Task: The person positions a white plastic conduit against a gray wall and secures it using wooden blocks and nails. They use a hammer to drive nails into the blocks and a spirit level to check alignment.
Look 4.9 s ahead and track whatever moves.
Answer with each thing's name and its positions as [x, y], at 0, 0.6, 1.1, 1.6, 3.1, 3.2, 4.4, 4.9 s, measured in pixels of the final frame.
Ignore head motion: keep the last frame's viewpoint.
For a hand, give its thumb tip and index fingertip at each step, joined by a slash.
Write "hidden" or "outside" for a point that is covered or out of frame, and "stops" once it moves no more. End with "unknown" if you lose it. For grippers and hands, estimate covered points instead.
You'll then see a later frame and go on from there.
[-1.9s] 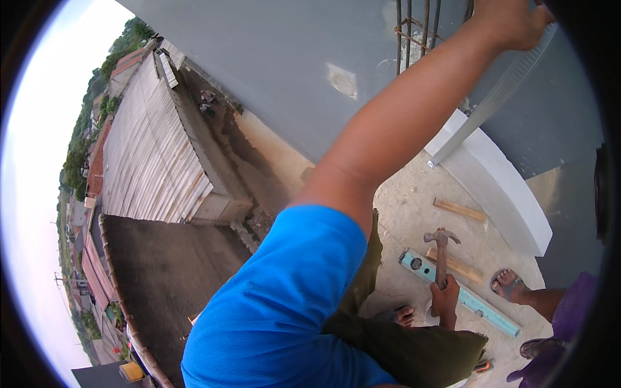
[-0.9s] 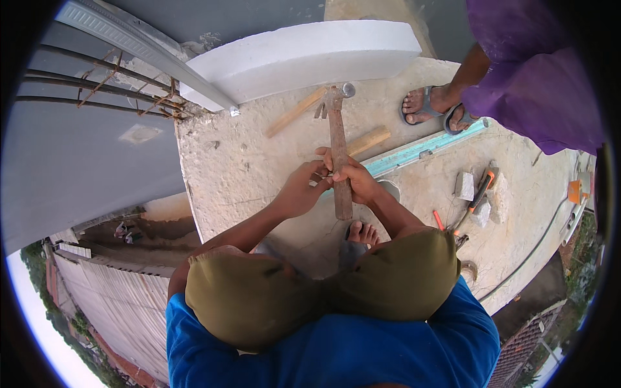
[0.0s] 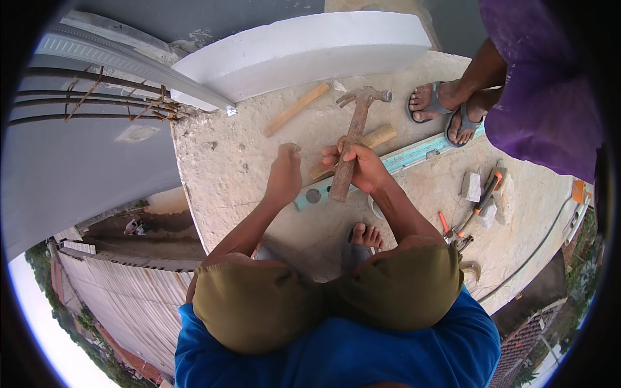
claw hammer with wooden handle: [353, 138] [364, 131] [380, 107] hidden hidden hidden hidden hidden
short wooden block: [297, 109] [297, 109] [301, 115] [197, 206] hidden hidden hidden hidden
small steel nail: [310, 161] [299, 142] [274, 127] hidden hidden hidden hidden hidden
left hand: [301, 155]/[300, 152] [301, 153]/[294, 152] [275, 140]/[265, 132] [197, 307]/[171, 219] unknown
right hand: [347, 157]/[341, 150] [347, 154]/[345, 135] [363, 132]/[368, 115] unknown

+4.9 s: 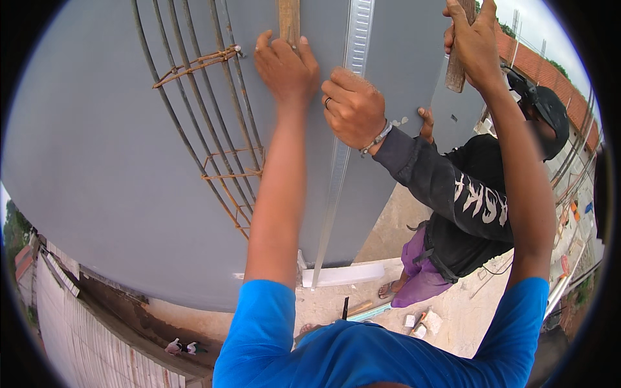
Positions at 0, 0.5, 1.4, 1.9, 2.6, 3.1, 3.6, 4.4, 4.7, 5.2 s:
claw hammer with wooden handle: [464, 19] [335, 3] [307, 6] [338, 2] [397, 3] [382, 50] [398, 60] outside [388, 45] [375, 1]
short wooden block: [289, 19] [297, 26] [286, 27] [286, 26] [286, 25] [290, 30] [293, 21] [297, 5] [298, 9] [299, 16]
long ribbed silver metal channel: [343, 145] [343, 145] [343, 145] [343, 145] [343, 145] [343, 145] [343, 145] [321, 144] [328, 151] [324, 153]
small steel nail: [293, 47] [313, 35] [282, 48] [282, 47] [281, 47] [277, 40] [286, 37] [302, 32] stops
small steel nail: hidden hidden [296, 64] [296, 63] [296, 61] [294, 58] hidden hidden hidden [311, 52]
left hand: [304, 39]/[287, 44] [312, 41]/[301, 46] [291, 39]/[285, 39] [297, 28]/[291, 31] [284, 42]/[283, 40] [292, 36]/[282, 35] [322, 27]/[311, 25] [321, 38]/[300, 24] [318, 36]/[306, 21] [311, 38]/[299, 23]
right hand: [453, 1]/outside [318, 44]/[315, 29] [304, 33]/[290, 27] [341, 12]/[328, 6] [364, 9]/[361, 6] [338, 1]/[338, 7] outside outside outside [335, 2]/outside

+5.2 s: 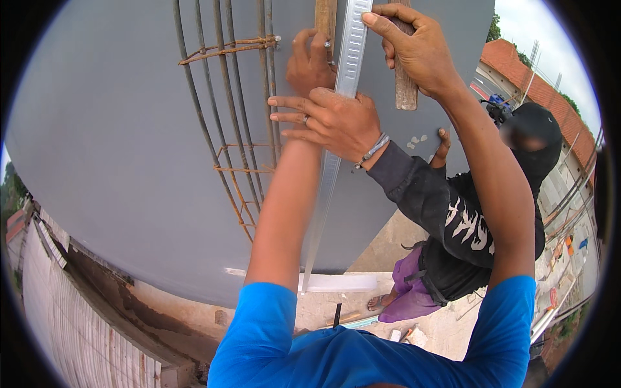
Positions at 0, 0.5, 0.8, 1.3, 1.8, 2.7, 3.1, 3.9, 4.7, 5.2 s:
claw hammer with wooden handle: [402, 24] [408, 27] [417, 36] [430, 47] [462, 66] [330, 107] [329, 96] [334, 110] [343, 101] [340, 99]
short wooden block: [325, 27] [324, 29] [317, 32] [314, 37] [315, 36] [317, 37] [320, 34] [316, 38] [315, 39] [306, 40]
long ribbed silver metal channel: [331, 163] [336, 156] [342, 156] [345, 163] [333, 158] stops
small steel nail: [327, 45] [323, 47] [319, 51] [315, 51] [315, 50] [319, 51] [317, 51] [313, 49] [305, 47] [305, 47]
small steel nail: [332, 64] [329, 67] [323, 69] [319, 69] [319, 69] [322, 70] [320, 71] [317, 73] [314, 81] [309, 80]
left hand: [333, 50]/[324, 34] [318, 56]/[320, 37] [313, 58]/[317, 40] [311, 52]/[313, 46] [312, 59]/[314, 45] [317, 58]/[318, 44] [321, 57]/[319, 42] [320, 54]/[306, 40] [323, 63]/[303, 43] [314, 61]/[294, 41]
right hand: [366, 21]/[365, 17] [376, 24]/[374, 25] [390, 34]/[386, 34] [416, 48]/[412, 37] [461, 84]/[466, 67] [310, 135]/[337, 110] [314, 128]/[335, 103] [317, 139]/[344, 110] [319, 130]/[348, 104] [311, 131]/[349, 102]

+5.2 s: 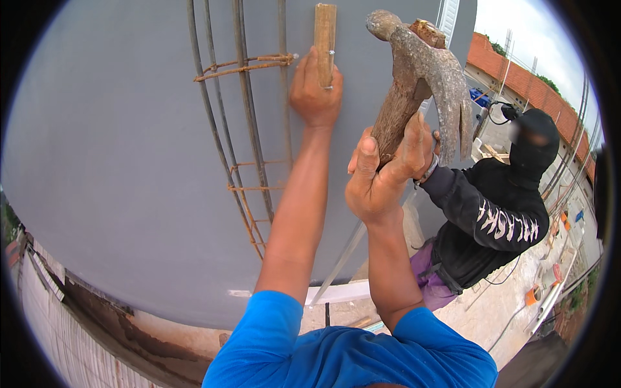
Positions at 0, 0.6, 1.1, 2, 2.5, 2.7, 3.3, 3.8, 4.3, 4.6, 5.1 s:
claw hammer with wooden handle: [400, 107] [455, 155] [443, 172] [433, 191] [345, 97] [456, 175] [360, 95] [464, 165] [337, 94] [348, 93] [346, 95]
short wooden block: [325, 47] [328, 45] [328, 44] [333, 43] [329, 29] [332, 45] [325, 47] [332, 41] [326, 31] [324, 39] [325, 44]
right hand: [364, 139]/[414, 109] [377, 149]/[441, 127] [377, 169]/[440, 141] [361, 147]/[380, 116] [338, 116]/[354, 91] [367, 143]/[394, 108] [345, 123]/[377, 89] [357, 131]/[380, 97] [334, 120]/[354, 88] [340, 119]/[362, 90] [342, 117]/[364, 86]

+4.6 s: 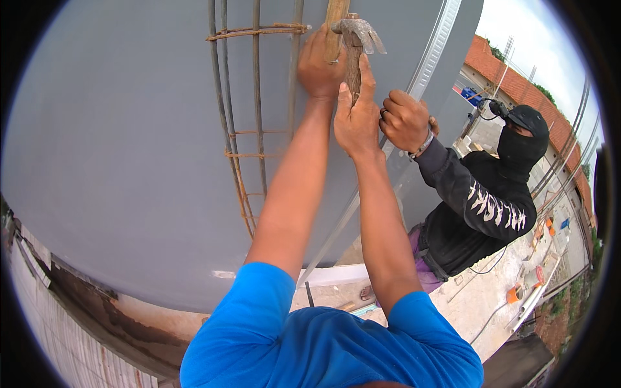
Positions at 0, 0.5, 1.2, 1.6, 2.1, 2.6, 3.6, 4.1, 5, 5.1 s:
claw hammer with wooden handle: [353, 70] [352, 71] [356, 69] [344, 66] [354, 280] [390, 361] [355, 339] [350, 339] [357, 303] [356, 302]
short wooden block: [335, 19] [335, 24] [334, 29] [332, 24] [313, 40] hidden hidden hidden hidden hidden
short wooden block: hidden hidden [340, 310] [340, 310] [340, 310] [340, 310] [338, 311] [333, 307] [326, 310] [326, 310]
small steel nail: [333, 62] [334, 62] [331, 65] [322, 65] [311, 66] [324, 232] [323, 297] [323, 307] [339, 304] [339, 304]
left hand: [344, 48]/[326, 29] [342, 47]/[326, 26] [343, 48]/[325, 27] [345, 47]/[324, 26] [329, 64]/[308, 49] [334, 218]/[331, 225] [333, 316]/[330, 307] [327, 302]/[325, 305] [340, 304]/[340, 304] [340, 305]/[340, 304]
right hand: [344, 93]/[367, 68] [346, 91]/[369, 65] [343, 87]/[371, 57] [335, 92]/[358, 61] [356, 295]/[358, 286] [389, 362]/[386, 365] [353, 337]/[351, 338] [347, 338]/[346, 341] [358, 309]/[359, 301] [357, 309]/[359, 301]

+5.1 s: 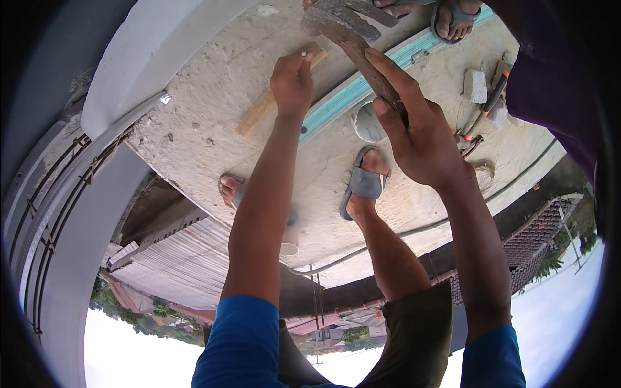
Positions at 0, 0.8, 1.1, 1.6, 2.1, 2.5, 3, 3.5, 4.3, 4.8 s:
claw hammer with wooden handle: [367, 63] [350, 73] [349, 72] [337, 73] [342, 81] [391, 112] [364, 89] [327, 61] [282, 149] [270, 129]
short wooden block: [270, 100] [271, 96] [272, 95] [276, 92] [280, 89] [284, 84] [260, 83] [259, 97] [245, 103] [251, 99]
small steel nail: [304, 54] hidden hidden hidden hidden [316, 58] [265, 67] [269, 63] hidden hidden
left hand: [308, 54]/[308, 51] [314, 60]/[314, 58] [316, 59]/[314, 56] [323, 67]/[316, 51] [321, 64]/[313, 47] [295, 87]/[283, 66] [272, 93]/[247, 79] [273, 56]/[268, 65] [253, 125]/[236, 106] [266, 138]/[246, 115]
right hand: [381, 103]/[376, 53] [368, 103]/[352, 69] [371, 103]/[354, 71] [379, 102]/[340, 76] [379, 101]/[337, 81] [400, 136]/[388, 103] [364, 107]/[366, 86] [321, 72]/[328, 65] [262, 142]/[272, 149] [256, 127]/[270, 136]

